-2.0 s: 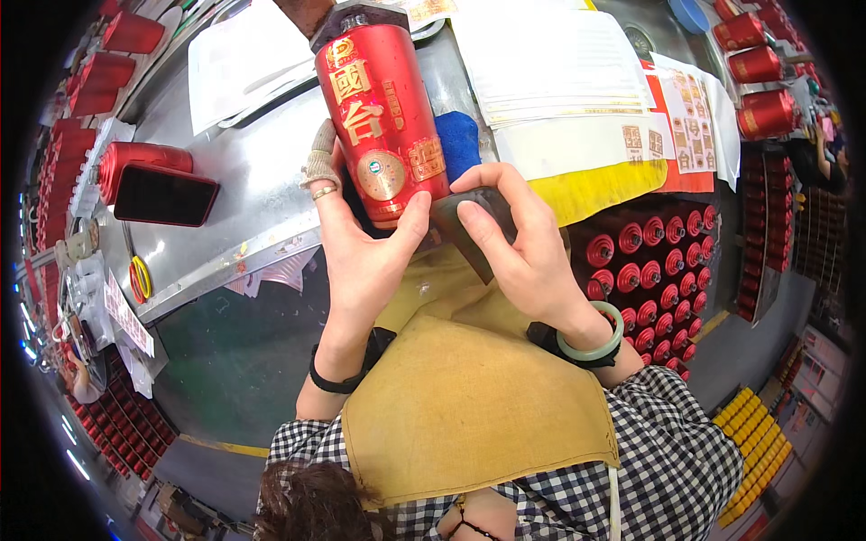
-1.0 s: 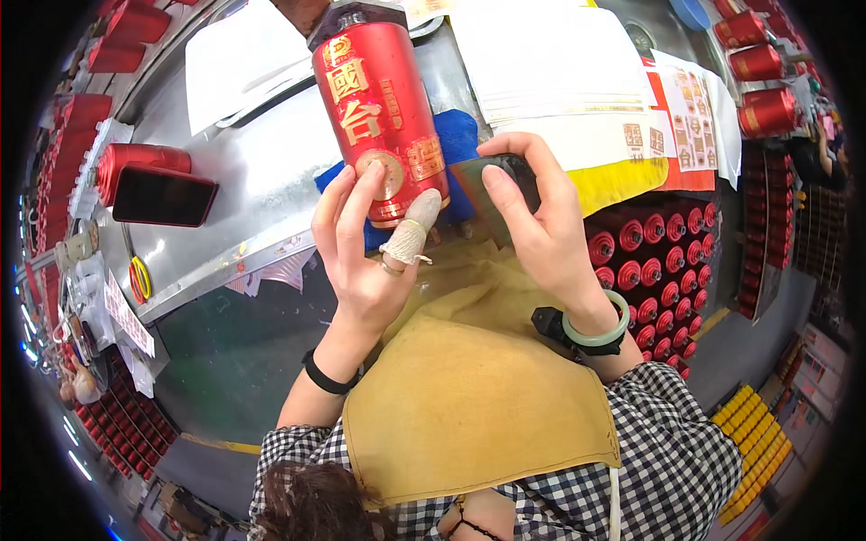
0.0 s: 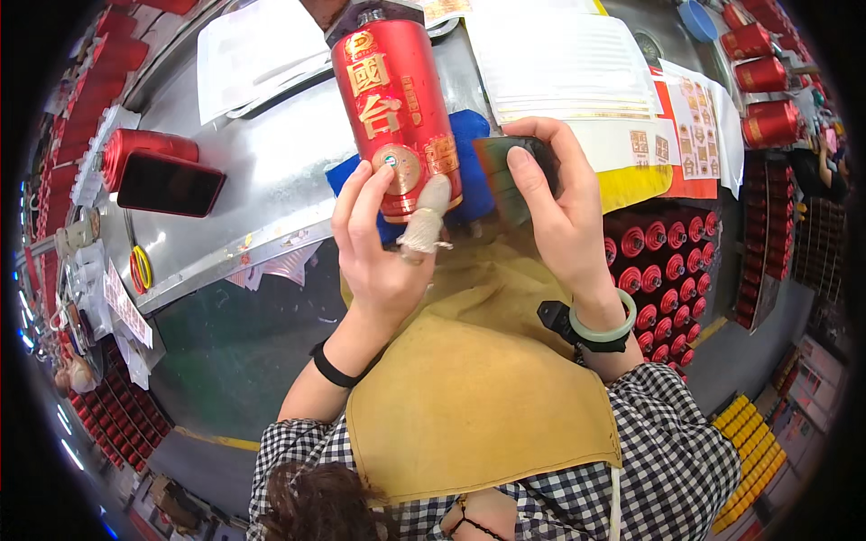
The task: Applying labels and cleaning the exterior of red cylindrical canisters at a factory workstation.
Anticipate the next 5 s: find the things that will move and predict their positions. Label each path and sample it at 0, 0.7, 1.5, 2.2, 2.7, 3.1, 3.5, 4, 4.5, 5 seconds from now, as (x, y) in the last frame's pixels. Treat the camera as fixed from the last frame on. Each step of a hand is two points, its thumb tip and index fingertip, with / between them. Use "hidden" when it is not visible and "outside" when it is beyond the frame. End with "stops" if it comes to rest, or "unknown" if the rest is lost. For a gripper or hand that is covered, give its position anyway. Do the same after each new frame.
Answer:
dark scraper card: (511, 173) (467, 156) (514, 134) (499, 137) (401, 141) (455, 120) (523, 116) (520, 122) (465, 137) (439, 122)
left hand: (417, 217)/(438, 183) (420, 209)/(387, 171) (425, 208)/(435, 165) (432, 212)/(397, 167) (419, 205)/(374, 155) (438, 207)/(402, 148) (428, 211)/(425, 156) (415, 220)/(427, 167) (407, 209)/(378, 173) (412, 198)/(362, 149)
right hand: (515, 154)/(508, 136) (477, 163)/(469, 133) (516, 139)/(513, 112) (506, 143)/(506, 103) (424, 142)/(406, 125) (463, 129)/(451, 104) (519, 122)/(527, 92) (515, 126)/(528, 98) (486, 142)/(472, 121) (468, 129)/(448, 114)

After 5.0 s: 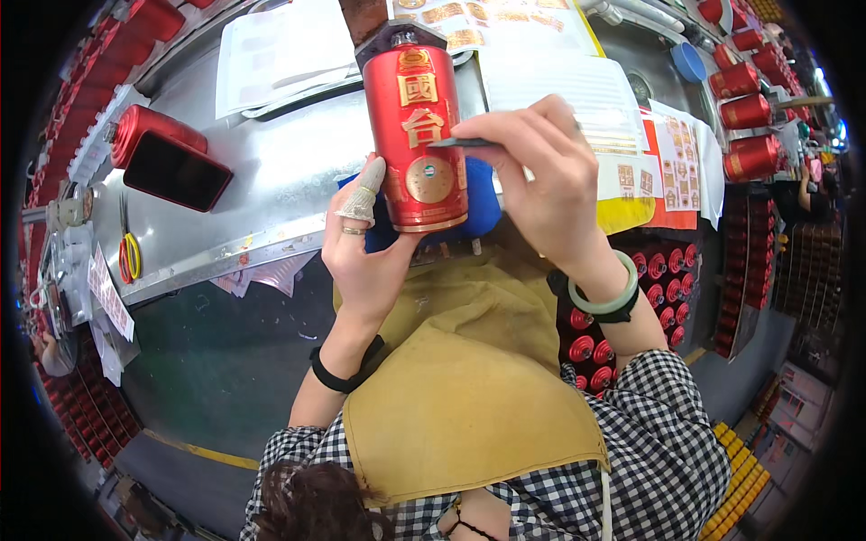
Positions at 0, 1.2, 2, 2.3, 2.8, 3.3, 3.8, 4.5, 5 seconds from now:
dark scraper card: (460, 143) (458, 210) (458, 223) (469, 203) (527, 188) (520, 188) (509, 169) (492, 173) (505, 175)
left hand: (418, 214)/(380, 162) (418, 221)/(372, 159) (426, 230)/(411, 205) (428, 229)/(427, 205) (440, 227)/(459, 199) (437, 235)/(454, 206) (430, 232)/(376, 175) (430, 217)/(372, 151) (432, 216)/(375, 152)
right hand: (484, 152)/(470, 137) (480, 221)/(466, 205) (491, 256)/(473, 232) (484, 223)/(486, 206) (520, 194)/(532, 171) (522, 177)/(536, 152) (507, 153)/(513, 138) (489, 162)/(496, 147) (502, 154)/(508, 143)

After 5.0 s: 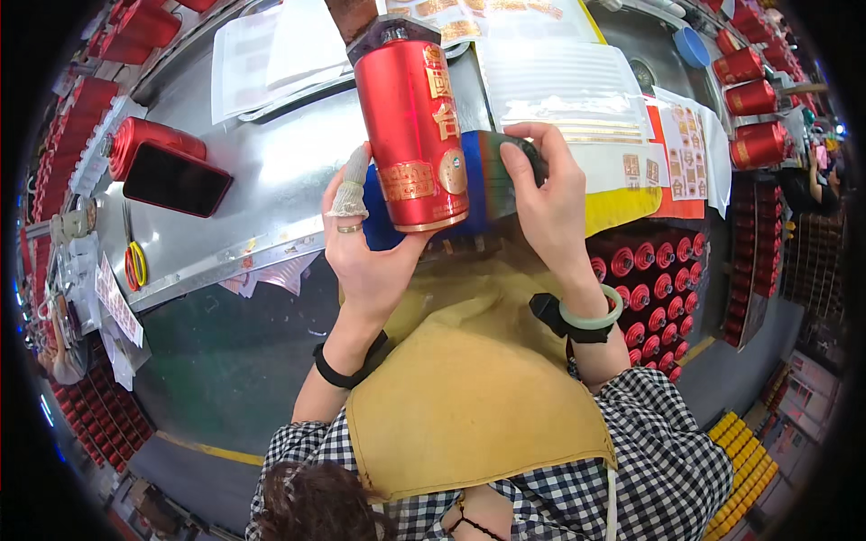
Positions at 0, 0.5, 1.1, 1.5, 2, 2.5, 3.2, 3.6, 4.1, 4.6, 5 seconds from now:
red canister bottle: (413, 133) (432, 129) (407, 133) (404, 134) (407, 135) (408, 133) (411, 136) (411, 130) (409, 119) stops
dark scraper card: (506, 169) (547, 166) (643, 186) (671, 180) hidden hidden hidden (576, 119) (539, 158) (495, 204) (475, 169)
small gold decal label: (652, 173) (652, 173) (649, 173) (648, 173) (656, 186) (675, 131) (625, 44) (512, 103) (414, 153) (421, 172) (413, 133)
left hand: (432, 213)/(371, 152) (441, 212)/(374, 142) (444, 217)/(368, 139) (438, 217)/(360, 142) (440, 215)/(365, 142) (452, 223)/(370, 142) (441, 222)/(372, 144) (436, 230)/(353, 134) (397, 176)/(374, 123) (406, 186)/(380, 134) (396, 139)/(375, 86)
right hand: (502, 147)/(508, 136) (550, 145)/(549, 134) (630, 181)/(635, 178) (649, 172)/(669, 175) (652, 189)/(662, 197) (675, 135)/(677, 136) (630, 47)/(640, 49) (522, 110)/(535, 105) (434, 179)/(434, 159) (440, 187)/(461, 178) (429, 161)/(449, 160)

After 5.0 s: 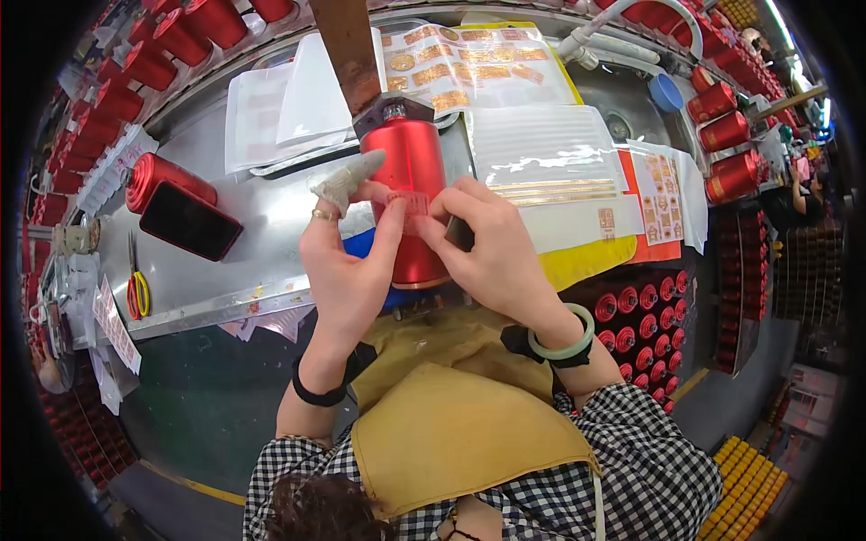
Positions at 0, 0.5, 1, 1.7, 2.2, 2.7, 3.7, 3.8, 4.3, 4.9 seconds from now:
dark scraper card: (460, 233) (476, 176) (467, 157) (460, 159) (459, 157) (460, 156) (462, 155) (459, 155) (459, 155) (467, 159)
small gold decal label: (410, 210) (411, 189) stops
left hand: (394, 207)/(377, 161) (387, 187)/(351, 150) (403, 200)/(363, 161) (424, 212)/(373, 162) (419, 203)/(373, 162) (415, 199)/(373, 161) (362, 184)/(373, 165) (396, 195)/(373, 162) (413, 203)/(371, 162) (404, 199)/(375, 163)
right hand: (421, 226)/(438, 225) (417, 183)/(441, 183) (413, 152)/(437, 161) (400, 167)/(437, 162) (400, 159)/(436, 159) (400, 159)/(438, 160) (403, 157)/(436, 159) (400, 160)/(435, 159) (397, 164)/(436, 159) (410, 159)/(437, 158)

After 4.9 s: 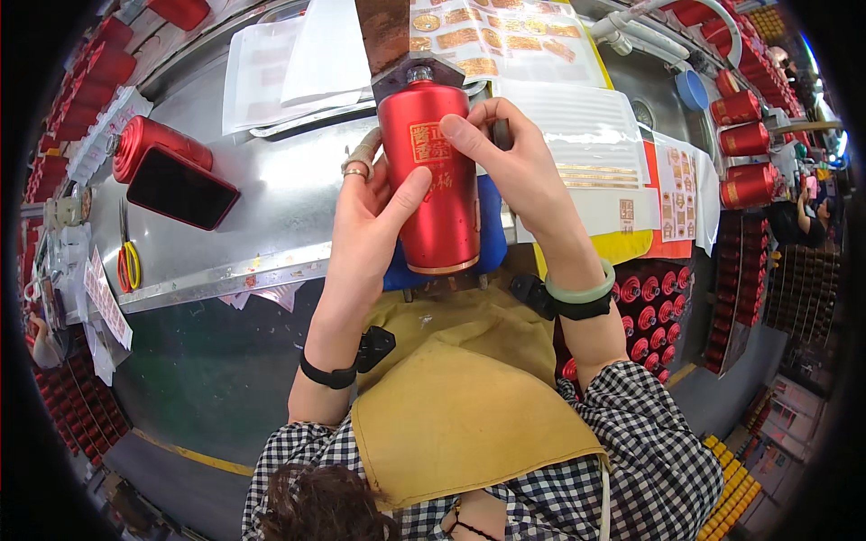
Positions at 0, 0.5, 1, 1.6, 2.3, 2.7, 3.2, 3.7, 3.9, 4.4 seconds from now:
dark scraper card: (499, 134) (466, 231) (467, 233) (514, 152) (495, 134) (495, 131) (419, 113) (428, 162) (437, 255) (386, 135)
right hand: (438, 129)/(464, 130) (463, 218)/(461, 196) (463, 216)/(464, 195) (511, 110)/(494, 102) (435, 130)/(461, 129) (439, 126)/(458, 128) (443, 125)/(417, 101) (477, 164)/(449, 163) (484, 255)/(456, 260) (418, 137)/(392, 121)

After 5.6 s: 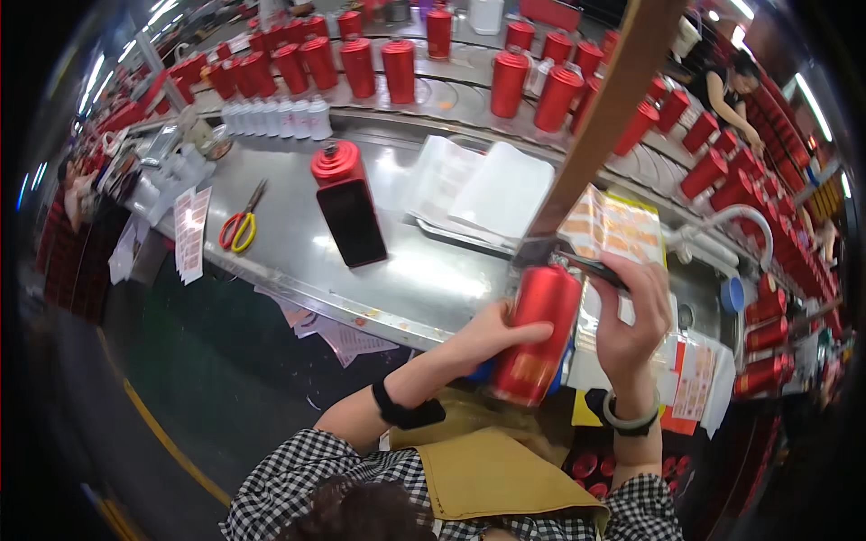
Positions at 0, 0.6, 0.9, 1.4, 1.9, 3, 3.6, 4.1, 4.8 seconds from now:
red canister bottle: (536, 333) (249, 148) (258, 136) (257, 132) (257, 132) (257, 132) hidden hidden hidden
dark scraper card: (595, 269) (638, 327) (647, 352) (620, 334) (623, 344) (600, 384) (588, 360) (550, 348) hidden
red and yellow scissors: (244, 222) (244, 222) (244, 222) (250, 210) (236, 205) (244, 173) hidden hidden hidden
red canister bottle: hidden hidden hidden hidden hidden hidden (539, 109) (461, 174) (543, 329)
left hand: (551, 330)/(542, 315) (271, 144)/(238, 142) (276, 129)/(243, 131) (275, 216)/(255, 198) (255, 217)/(242, 215) (569, 92)/(555, 52) (557, 95)/(550, 67) (456, 123)/(465, 69) (538, 318)/(526, 279)
right hand: (598, 276)/(604, 258) (644, 329)/(651, 313) (645, 347)/(655, 336) (617, 334)/(627, 321) (621, 340)/(629, 328) (599, 386)/(608, 378) (583, 367)/(593, 349) (510, 363)/(557, 305) (518, 392)/(576, 332)

